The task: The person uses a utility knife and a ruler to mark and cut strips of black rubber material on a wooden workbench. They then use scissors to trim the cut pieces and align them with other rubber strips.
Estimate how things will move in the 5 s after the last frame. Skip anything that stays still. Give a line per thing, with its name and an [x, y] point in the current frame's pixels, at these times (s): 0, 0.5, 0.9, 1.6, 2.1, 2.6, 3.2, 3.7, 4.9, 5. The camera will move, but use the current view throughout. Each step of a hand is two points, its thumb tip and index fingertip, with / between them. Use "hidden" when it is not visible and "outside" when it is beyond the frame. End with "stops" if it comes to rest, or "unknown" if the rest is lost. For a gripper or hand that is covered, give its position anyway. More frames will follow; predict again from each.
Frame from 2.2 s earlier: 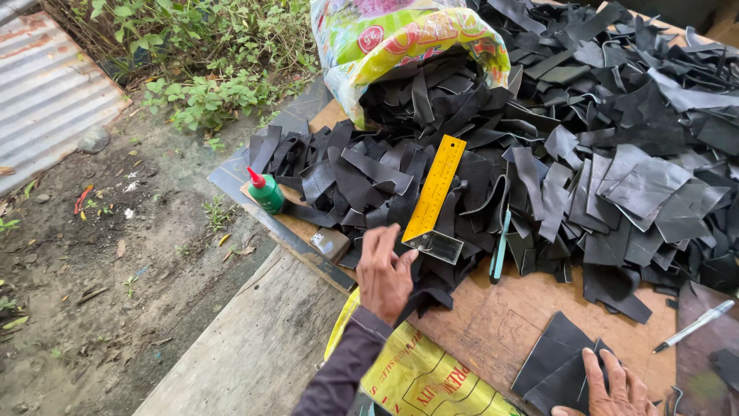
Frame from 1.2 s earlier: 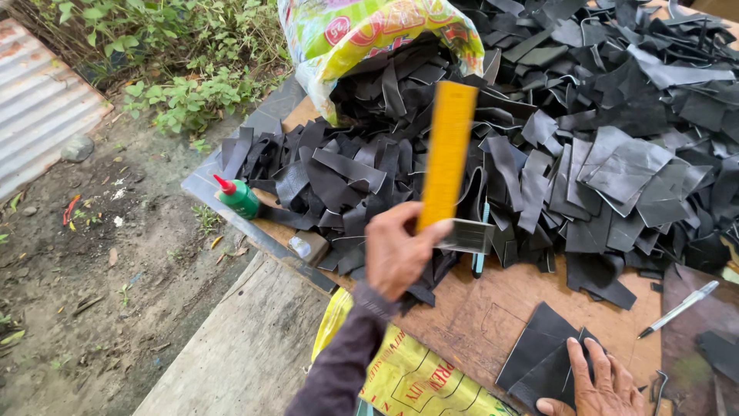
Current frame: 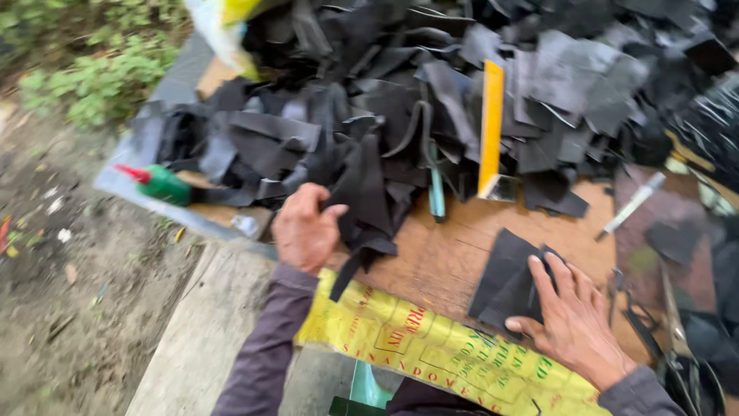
notched black rubber piece: [344, 196] [435, 303] [441, 296] [443, 275] [443, 275] [447, 271] [435, 277] [440, 273] [426, 272] [426, 272]
left hand: [343, 205]/[321, 193] [411, 297]/[407, 289] [424, 293]/[419, 288] [427, 270]/[421, 265] [427, 268]/[421, 266] [430, 263]/[430, 258] [411, 282]/[406, 279] [422, 291]/[421, 272] [373, 222]/[353, 211] [370, 220]/[355, 215]
right hand: [513, 326]/[538, 260] [510, 293]/[514, 269] [455, 240]/[441, 217] [476, 255]/[456, 236] [478, 262]/[454, 236] [477, 262]/[450, 238] [477, 260]/[449, 236] [451, 297]/[452, 237] [442, 291]/[442, 231] [442, 291]/[443, 233]

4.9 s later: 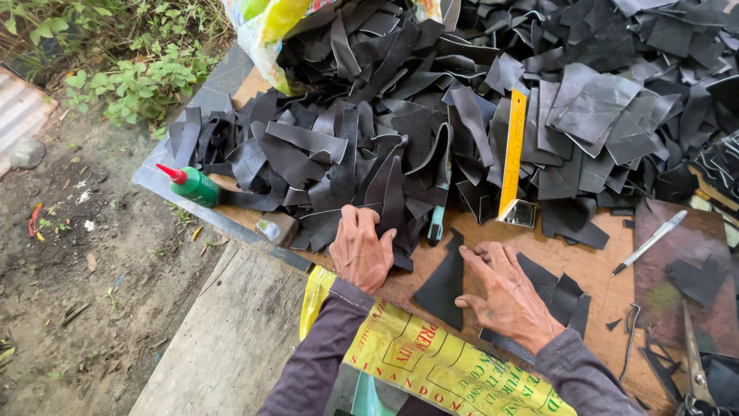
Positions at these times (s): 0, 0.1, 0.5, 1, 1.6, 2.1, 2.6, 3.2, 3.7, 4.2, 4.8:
notched black rubber piece: [445, 285] [445, 285] [445, 285] [445, 285] [458, 287] [459, 289] [460, 287] stops
triangular black rubber piece: [393, 206] [395, 206] [439, 274] [507, 289] [488, 278] [484, 279] [483, 280] [486, 280] [483, 278] [485, 276] [484, 270]
left hand: [394, 233]/[376, 221] [392, 231]/[377, 225] [413, 246]/[417, 210] [452, 284]/[455, 260] [443, 308]/[456, 275] [443, 308]/[455, 274] [444, 309]/[459, 275] [451, 315]/[470, 281] [458, 324]/[470, 281] [462, 322]/[468, 277] [467, 327]/[469, 278]
right hand: [460, 306]/[462, 246] [459, 307]/[463, 248] [514, 290]/[518, 262] [515, 300]/[531, 279] [505, 304]/[505, 254] [492, 308]/[496, 254] [495, 301]/[499, 261] [513, 289]/[518, 263] [488, 282]/[497, 258] [494, 268]/[505, 254] [493, 268]/[505, 251]

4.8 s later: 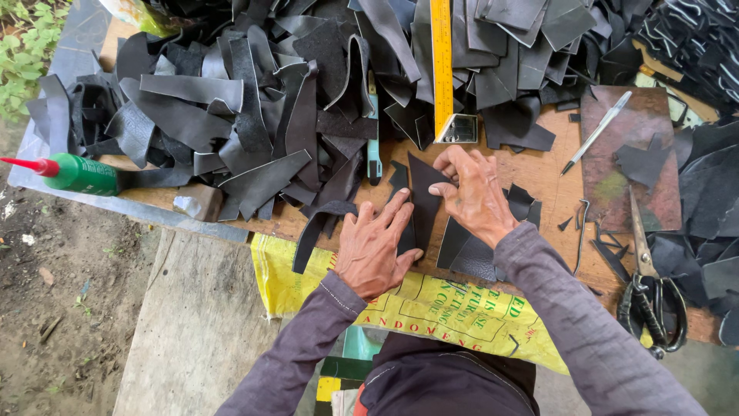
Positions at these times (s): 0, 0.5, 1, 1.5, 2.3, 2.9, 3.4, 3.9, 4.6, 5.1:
notched black rubber piece: [402, 214] [402, 211] [402, 212] [399, 211] [398, 210] [402, 210] [402, 210] [402, 211] [404, 219] [371, 222]
triangular black rubber piece: [426, 194] [425, 196] [422, 197] [422, 196] [422, 196] [422, 196] [422, 196] [422, 193] [525, 217] [421, 232]
left hand: [416, 257]/[408, 208] [416, 257]/[410, 208] [416, 257]/[411, 206] [416, 256]/[413, 206] [417, 254]/[414, 207] [422, 246]/[408, 201] [408, 252]/[406, 235] [406, 252]/[418, 232] [408, 242]/[380, 218] [360, 234]/[345, 213]
right hand: [432, 190]/[441, 170] [436, 210]/[424, 176] [437, 211]/[425, 180] [466, 194]/[461, 175] [504, 207]/[497, 194] [557, 280]/[554, 266] [455, 206]/[462, 190] [421, 220]/[431, 161] [538, 230]/[548, 213] [457, 276]/[466, 254]

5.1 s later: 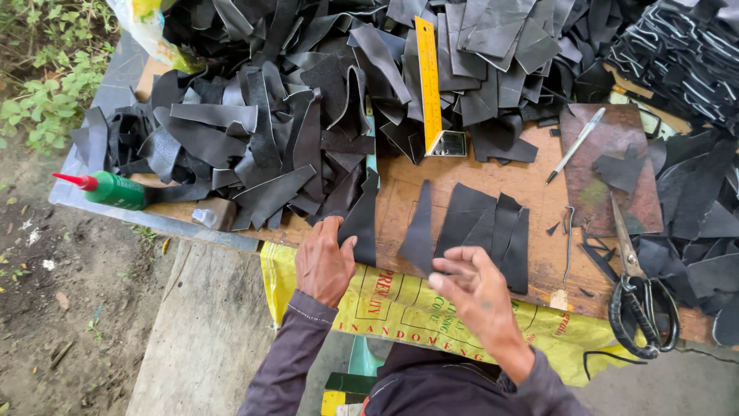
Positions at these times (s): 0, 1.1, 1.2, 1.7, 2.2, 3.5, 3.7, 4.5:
yellow try square ruler: [430, 91] [423, 93] [420, 98] [376, 132] [422, 254] [415, 245] [418, 243] [418, 238]
left hand: [353, 240]/[340, 220] [419, 133]/[414, 140] [414, 138]/[410, 144] [360, 200]/[363, 203] [391, 301]/[406, 300] [391, 289]/[402, 290] [393, 287]/[404, 288] [396, 283]/[404, 287]
right hand: [443, 277]/[451, 257] outside/[390, 405] [394, 409]/[389, 394] [421, 295]/[421, 275] [423, 303]/[424, 280] [441, 294]/[428, 270] [437, 296]/[428, 271] [427, 226]/[431, 190]

